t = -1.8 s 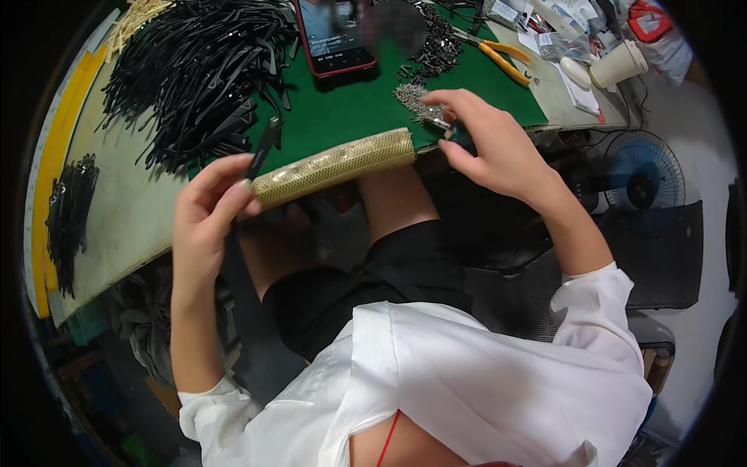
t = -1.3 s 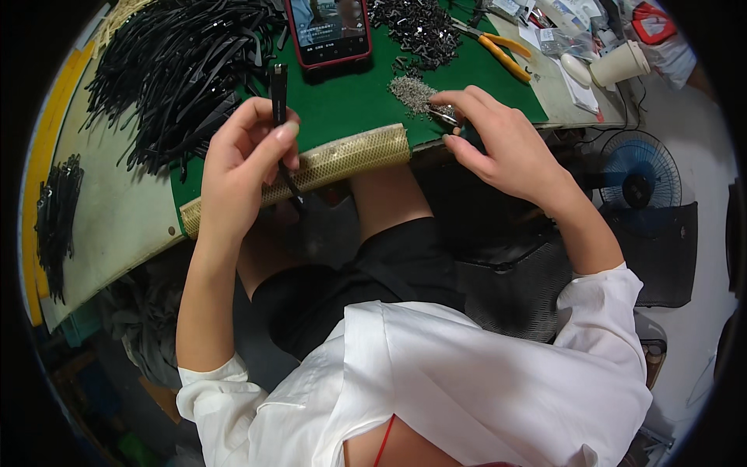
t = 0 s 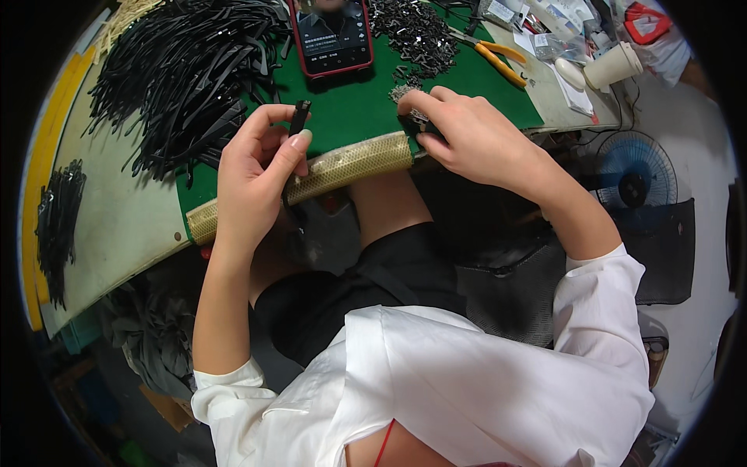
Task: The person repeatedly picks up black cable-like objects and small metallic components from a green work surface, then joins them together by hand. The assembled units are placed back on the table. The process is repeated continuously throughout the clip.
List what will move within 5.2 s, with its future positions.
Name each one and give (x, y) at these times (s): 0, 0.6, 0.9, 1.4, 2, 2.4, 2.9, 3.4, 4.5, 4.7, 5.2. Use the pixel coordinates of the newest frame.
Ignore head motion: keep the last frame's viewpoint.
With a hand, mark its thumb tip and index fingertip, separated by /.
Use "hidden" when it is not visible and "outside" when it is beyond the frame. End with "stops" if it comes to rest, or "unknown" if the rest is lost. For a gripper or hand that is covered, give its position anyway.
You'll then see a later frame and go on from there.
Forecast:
green-handled screwdriver: (424, 121) (374, 154) (358, 157) (349, 150) (458, 136) (452, 134) (441, 131) (433, 128) (345, 154) (406, 155) (440, 129)
bunch of black eyeglass temple arms: (293, 142) (304, 140) (300, 140) (301, 134) (200, 128) (185, 114) (200, 131) (217, 148) (304, 169) (193, 99) (171, 98)
left hand: (305, 134)/(304, 121) (315, 138)/(312, 126) (307, 145)/(303, 129) (295, 147)/(299, 134) (205, 132)/(192, 125) (202, 105)/(202, 79) (201, 125)/(214, 82) (238, 119)/(238, 83) (258, 154)/(271, 105) (183, 107)/(180, 84) (178, 94)/(174, 72)
right hand: (424, 131)/(408, 110) (363, 151)/(338, 121) (352, 153)/(326, 126) (336, 155)/(342, 125) (444, 146)/(448, 105) (452, 151)/(438, 126) (439, 144)/(427, 121) (434, 138)/(416, 113) (324, 173)/(337, 112) (380, 170)/(389, 111) (441, 144)/(429, 121)

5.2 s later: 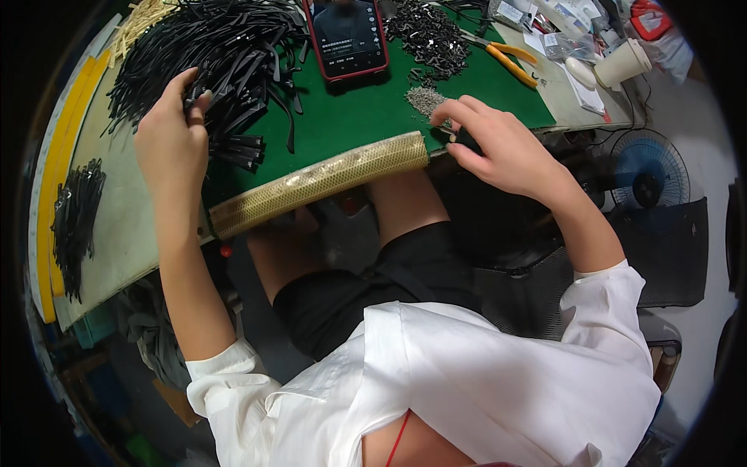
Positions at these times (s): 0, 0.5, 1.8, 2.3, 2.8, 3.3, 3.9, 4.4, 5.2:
green-handled screwdriver: (454, 130) (441, 127) (370, 176) (397, 170) (436, 148) (465, 130) (469, 137) (461, 133) (447, 125)
bunch of black eyeglass temple arms: (194, 100) (244, 137) (331, 175) (245, 115) (227, 118) (294, 185) (286, 174) stops
left hand: (200, 97)/(196, 76) (246, 141)/(249, 102) (309, 168)/(319, 133) (226, 136)/(229, 105) (220, 124)/(219, 112) (309, 191)/(311, 160) (300, 178)/(303, 152) (305, 176)/(307, 152) (307, 179)/(312, 150)
right hand: (455, 145)/(443, 123) (440, 137)/(430, 116) (360, 160)/(352, 137) (377, 185)/(384, 125) (441, 154)/(423, 119) (466, 147)/(456, 120) (471, 149)/(457, 126) (466, 147)/(451, 125) (453, 135)/(435, 114)

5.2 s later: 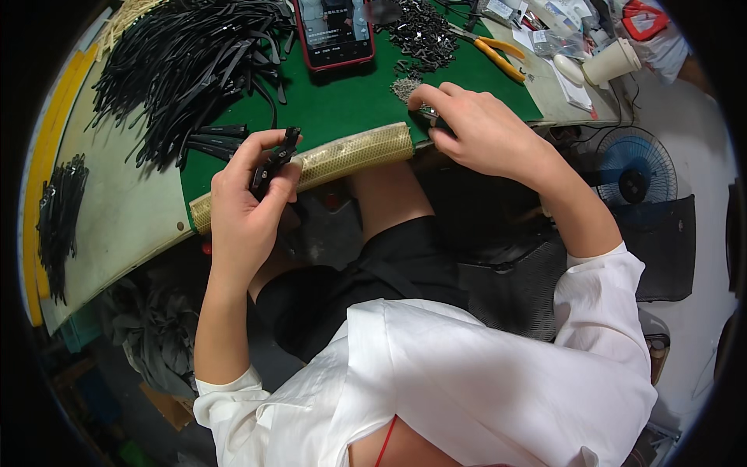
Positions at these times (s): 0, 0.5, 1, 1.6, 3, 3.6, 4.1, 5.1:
green-handled screwdriver: (433, 117) (369, 167) (362, 181) (349, 164) (445, 120) (428, 118) (363, 179) (436, 150)
bunch of black eyeglass temple arms: (272, 166) (307, 173) (309, 181) (292, 150) (233, 103) (277, 181) (305, 177) (173, 174)
left hand: (289, 170)/(294, 140) (311, 167)/(306, 143) (304, 178)/(304, 144) (267, 160)/(269, 117) (254, 98)/(254, 52) (295, 177)/(294, 154) (294, 187)/(299, 143) (166, 180)/(172, 149)
right hand: (439, 126)/(421, 105) (360, 182)/(333, 150) (352, 172)/(327, 150) (338, 185)/(343, 124) (449, 134)/(437, 113) (434, 127)/(413, 105) (351, 186)/(323, 151) (416, 159)/(418, 107)

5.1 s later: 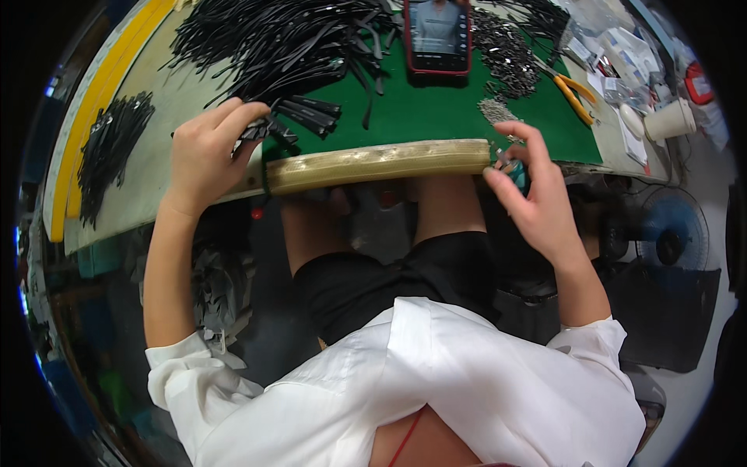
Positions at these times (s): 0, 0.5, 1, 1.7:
green-handled screwdriver: (509, 170) (524, 143) (521, 142) (514, 142)
bunch of black eyeglass temple arms: (253, 131) (304, 90) (358, 105) (343, 144)
black eyeglass temple arm: (275, 125) (340, 76) (403, 92) (383, 123)
left hand: (244, 135)/(259, 107) (326, 94)/(322, 77) (386, 123)/(396, 82) (377, 150)/(381, 114)
right hand: (491, 175)/(501, 128) (521, 158)/(517, 135) (518, 152)/(512, 132) (510, 151)/(497, 121)

